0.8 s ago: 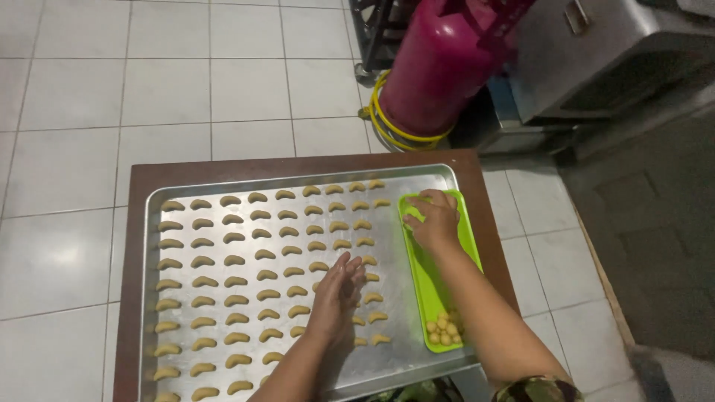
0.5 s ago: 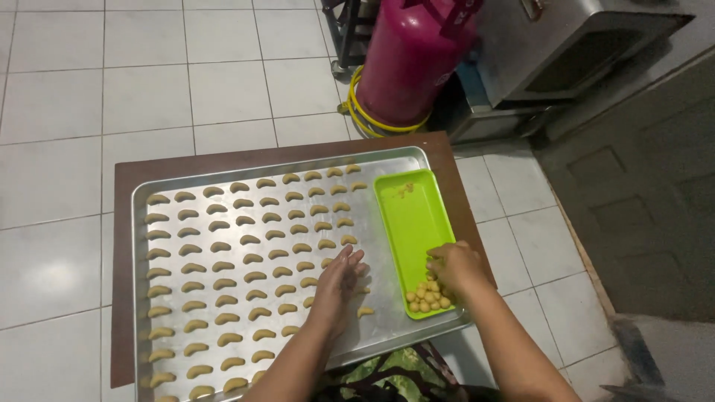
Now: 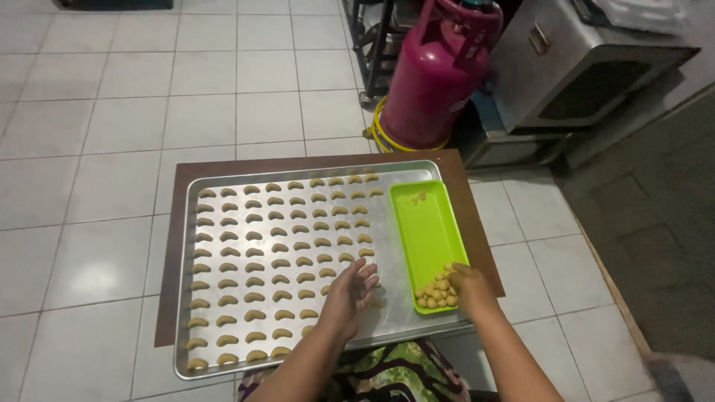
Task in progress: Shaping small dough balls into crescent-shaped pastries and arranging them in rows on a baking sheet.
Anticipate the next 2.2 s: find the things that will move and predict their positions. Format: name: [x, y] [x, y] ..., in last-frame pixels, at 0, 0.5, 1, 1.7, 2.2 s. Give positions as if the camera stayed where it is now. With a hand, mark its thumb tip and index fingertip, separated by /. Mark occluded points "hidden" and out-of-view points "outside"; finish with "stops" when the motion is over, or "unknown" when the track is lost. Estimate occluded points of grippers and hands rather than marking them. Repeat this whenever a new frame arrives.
left hand: [356, 264]/[368, 260] [350, 265]/[372, 261] [315, 274]/[360, 260] [322, 280]/[376, 261] [326, 283]/[371, 258]
right hand: [452, 280]/[449, 272] [413, 284]/[415, 276] [336, 346]/[338, 277] [343, 349]/[364, 269] [341, 342]/[361, 272]

